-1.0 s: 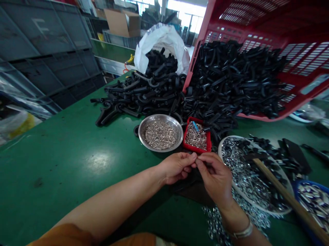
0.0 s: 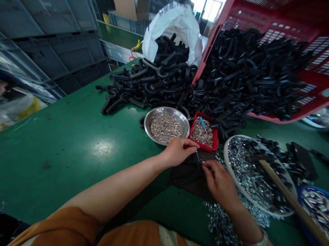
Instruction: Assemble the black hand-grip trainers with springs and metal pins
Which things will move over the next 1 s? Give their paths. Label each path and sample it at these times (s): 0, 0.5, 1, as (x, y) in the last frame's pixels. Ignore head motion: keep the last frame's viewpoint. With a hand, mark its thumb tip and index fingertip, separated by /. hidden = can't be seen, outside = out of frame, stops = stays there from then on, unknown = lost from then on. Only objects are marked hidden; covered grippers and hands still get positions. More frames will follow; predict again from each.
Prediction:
left hand: (196, 148)/(200, 148) (193, 157)/(194, 158) (194, 158)/(196, 158)

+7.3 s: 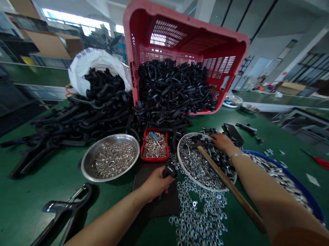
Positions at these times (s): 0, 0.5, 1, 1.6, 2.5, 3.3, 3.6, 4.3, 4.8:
black plastic grip handle: (168, 176) (169, 178) (169, 175) (190, 167) (200, 174) (201, 172) (195, 156) (168, 177) (164, 181)
silver coil spring: hidden hidden hidden (219, 159) (224, 176) (223, 175) (220, 172) (186, 170) (179, 172)
left hand: (178, 174)/(172, 176) (179, 179)/(173, 179) (181, 178)/(173, 178) (188, 170)/(189, 168) (196, 174)/(198, 171) (199, 169)/(199, 169) (200, 163)/(199, 163) (183, 179)/(176, 179) (176, 180)/(172, 179)
right hand: (212, 140)/(209, 137) (235, 147)/(234, 147) (223, 144)/(223, 141) (221, 160)/(218, 155) (225, 177)/(222, 171) (225, 174)/(223, 169) (222, 173)/(221, 168) (187, 171)/(187, 165) (183, 172)/(181, 168)

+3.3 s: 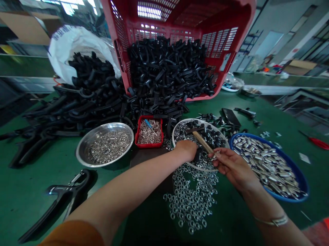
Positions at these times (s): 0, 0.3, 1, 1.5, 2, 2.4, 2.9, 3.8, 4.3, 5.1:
black plastic grip handle: (195, 156) (189, 140) (160, 160) (155, 164) (153, 172) (151, 179) (145, 182) (151, 174) (150, 176) (149, 174)
silver coil spring: (214, 156) (212, 154) (177, 152) (171, 155) (168, 151) (155, 160) (161, 157) (151, 153) stops
small metal eyelet connector: hidden hidden (172, 160) (167, 160) (161, 159) (159, 161) (157, 162) hidden hidden hidden
black adjustment screw: hidden hidden hidden hidden hidden hidden hidden hidden (178, 153) (158, 157)
left hand: (193, 153)/(194, 153) (194, 147)/(193, 147) (173, 161)/(168, 162) (166, 162)/(164, 162) (164, 162)/(165, 164) (165, 168)/(164, 170) (158, 176)/(161, 178) (158, 159)/(161, 164) (158, 165)/(159, 163) (147, 153)/(154, 161)
right hand: (217, 155)/(216, 151) (213, 154)/(213, 150) (177, 154)/(178, 148) (174, 155)/(173, 151) (170, 154)/(170, 147) (159, 161)/(152, 157) (163, 155)/(161, 151) (163, 168)/(159, 160) (167, 152)/(166, 150) (152, 158)/(151, 153)

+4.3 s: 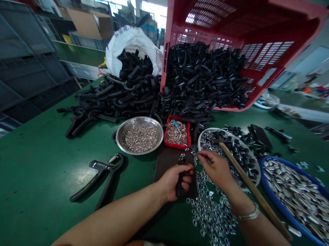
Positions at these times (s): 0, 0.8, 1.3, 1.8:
black adjustment screw: (209, 161) (192, 160) hidden hidden
left hand: (191, 168)/(190, 167) (178, 154)/(185, 164) (183, 155)/(185, 160) (182, 153)/(184, 161)
right hand: (198, 157)/(195, 155) (186, 160)/(184, 155) (209, 141)/(206, 141) (211, 130)/(213, 127)

